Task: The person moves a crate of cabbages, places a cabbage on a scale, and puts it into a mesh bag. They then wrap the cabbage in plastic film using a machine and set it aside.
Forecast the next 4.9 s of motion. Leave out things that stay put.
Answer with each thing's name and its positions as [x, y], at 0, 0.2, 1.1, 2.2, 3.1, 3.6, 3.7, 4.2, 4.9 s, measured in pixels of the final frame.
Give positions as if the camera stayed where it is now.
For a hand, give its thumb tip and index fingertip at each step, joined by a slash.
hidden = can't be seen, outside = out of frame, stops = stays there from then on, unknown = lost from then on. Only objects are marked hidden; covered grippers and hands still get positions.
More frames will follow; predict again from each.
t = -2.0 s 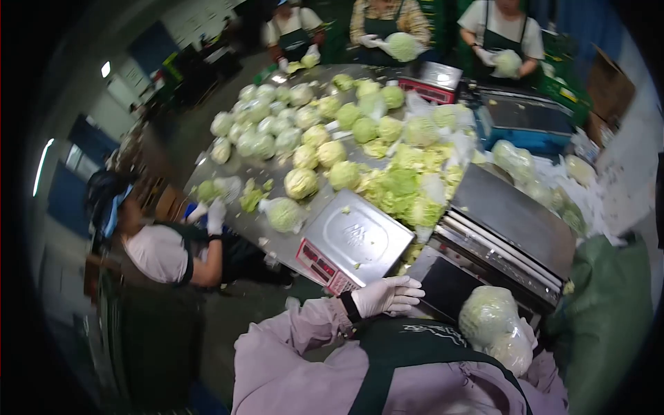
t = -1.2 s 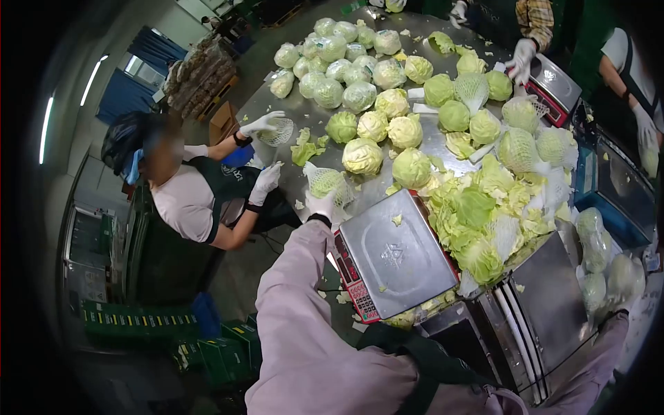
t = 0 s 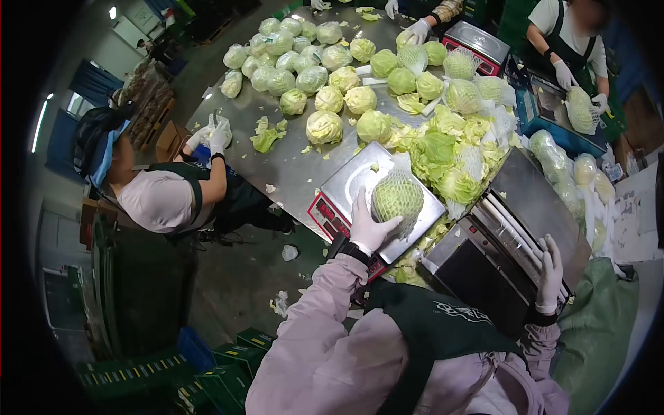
green round cabbage: [397, 200] [399, 211] [391, 222] [394, 205] [496, 304] [479, 282] [482, 280] [465, 263] [394, 228]
white foam mesh sleeve: [399, 194] [400, 203] [393, 214] [394, 212] [485, 287] [501, 284] [485, 288] hidden hidden
left hand: [398, 221]/[361, 190] [396, 236]/[358, 207] [410, 244]/[390, 215] [379, 188]/[393, 183] [507, 244]/[508, 249] [494, 227]/[505, 243] [470, 217]/[484, 230] [441, 294]/[442, 248] [392, 257]/[364, 221]
right hand: [548, 251]/[549, 236] [542, 265]/[541, 251] [523, 282]/[519, 270] [508, 281]/[503, 269] [498, 257]/[467, 253] [505, 255]/[478, 249] [502, 256]/[476, 251] [488, 275]/[482, 237] [410, 246]/[422, 217]

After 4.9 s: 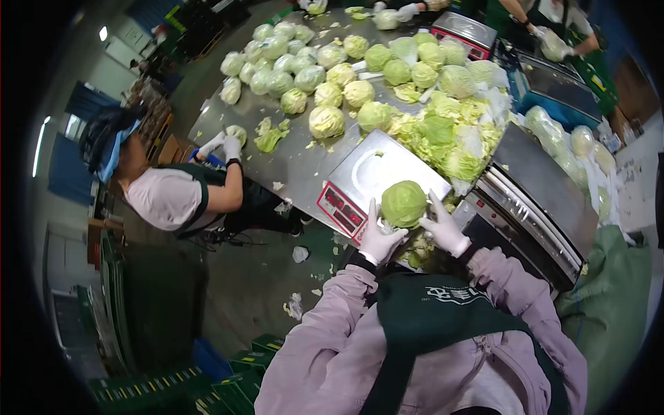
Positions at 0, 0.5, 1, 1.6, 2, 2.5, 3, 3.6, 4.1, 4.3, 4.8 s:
green round cabbage: [404, 204] [399, 205] [399, 205] [403, 202] [403, 195] [398, 189] [407, 195] [401, 196] stops
white foam mesh sleeve: hidden hidden [479, 216] [501, 150] [453, 178] [444, 227] [444, 227] [436, 239] [392, 273] [371, 288] [371, 288]
white foam mesh sleeve: hidden hidden hidden hidden hidden hidden hidden [607, 173] [557, 191] [508, 243] [513, 255]
left hand: [405, 233]/[374, 201] [425, 242]/[405, 207] [427, 250]/[429, 237] [410, 226]/[380, 196] [416, 210]/[387, 183] [407, 198]/[384, 174] [422, 213]/[396, 182] [417, 275]/[414, 271] [451, 249]/[443, 220] [495, 254]/[497, 234] [373, 163]/[373, 168]
right hand: [421, 222]/[429, 194] [424, 255]/[420, 242] [524, 186]/[518, 175] [545, 187]/[542, 176] [471, 222]/[468, 210] [495, 254]/[486, 249] [601, 203]/[599, 200] [614, 179]/[611, 169] [561, 222]/[561, 203] [511, 262]/[504, 250] [575, 232]/[566, 222]

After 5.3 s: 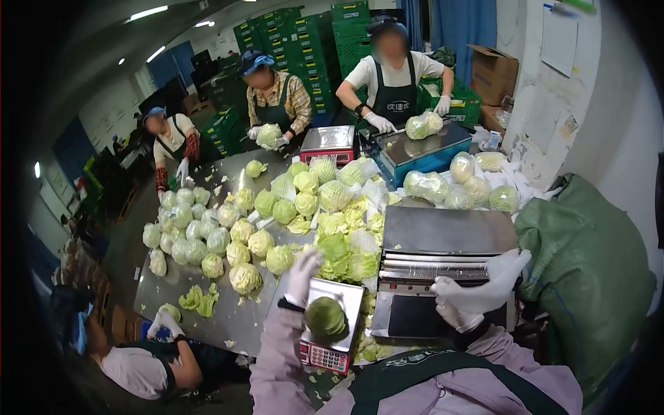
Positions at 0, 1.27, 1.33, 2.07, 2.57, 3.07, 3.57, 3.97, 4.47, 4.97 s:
green round cabbage: [326, 317] [326, 317] [326, 317] [328, 318] [347, 355] [395, 310] [460, 221] [467, 228] stops
white foam mesh sleeve: [488, 288] [438, 312] [435, 318] [338, 317] [352, 347] [396, 308] [460, 223] [467, 229] stops
left hand: [316, 262]/[317, 251] [376, 329]/[382, 326] [369, 327]/[375, 325] [314, 322]/[308, 322] [320, 343]/[339, 333] [366, 289]/[369, 286] [457, 223]/[444, 210] [446, 242]/[441, 219] [425, 272]/[426, 272] [443, 234]/[453, 211]
right hand: [443, 287]/[438, 282] [408, 311]/[389, 326] [410, 317]/[394, 331] [339, 296]/[335, 292] [354, 326]/[363, 330] [412, 295]/[393, 297] [483, 223]/[472, 220] [494, 239]/[490, 233] [507, 268]/[506, 269] [488, 227]/[479, 207]

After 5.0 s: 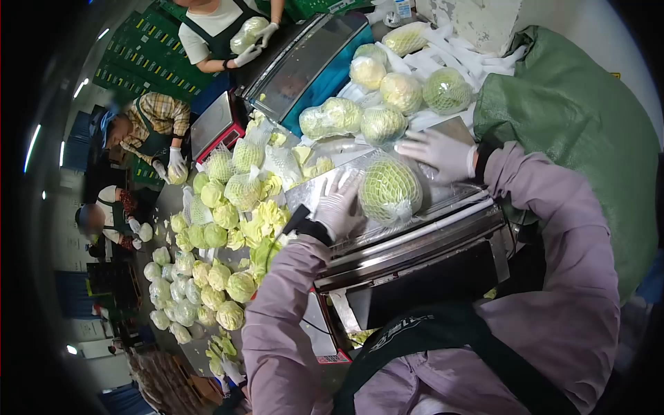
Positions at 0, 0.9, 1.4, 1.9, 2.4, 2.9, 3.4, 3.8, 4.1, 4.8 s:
green round cabbage: [389, 190] [416, 308] [409, 327] [414, 332] [425, 371] [424, 321] [360, 78] [354, 83] [359, 86] [359, 86]
white foam mesh sleeve: [389, 192] [416, 308] [411, 327] [414, 332] [425, 371] [424, 322] [360, 78] [354, 83] [359, 86] [359, 86]
pale green cabbage: [241, 286] [241, 286] [241, 286] [241, 286] [241, 286] [241, 286] [241, 286] [241, 286] [238, 283] [263, 338]
left hand: [362, 212]/[361, 173] [371, 315]/[397, 333] [341, 330]/[354, 335] [408, 329]/[412, 323] [412, 369]/[436, 356] [356, 351]/[392, 332] [319, 363]/[319, 355] [244, 341]/[244, 339] [245, 283]/[220, 287] [275, 346]/[246, 338]
right hand: [429, 170]/[400, 148] [449, 293]/[443, 318] [495, 295]/[489, 302] [409, 327]/[401, 330] [411, 317]/[400, 317] [428, 301]/[411, 295] [354, 80]/[364, 61] [371, 91]/[364, 72] [398, 136]/[393, 116] [414, 236]/[409, 210]

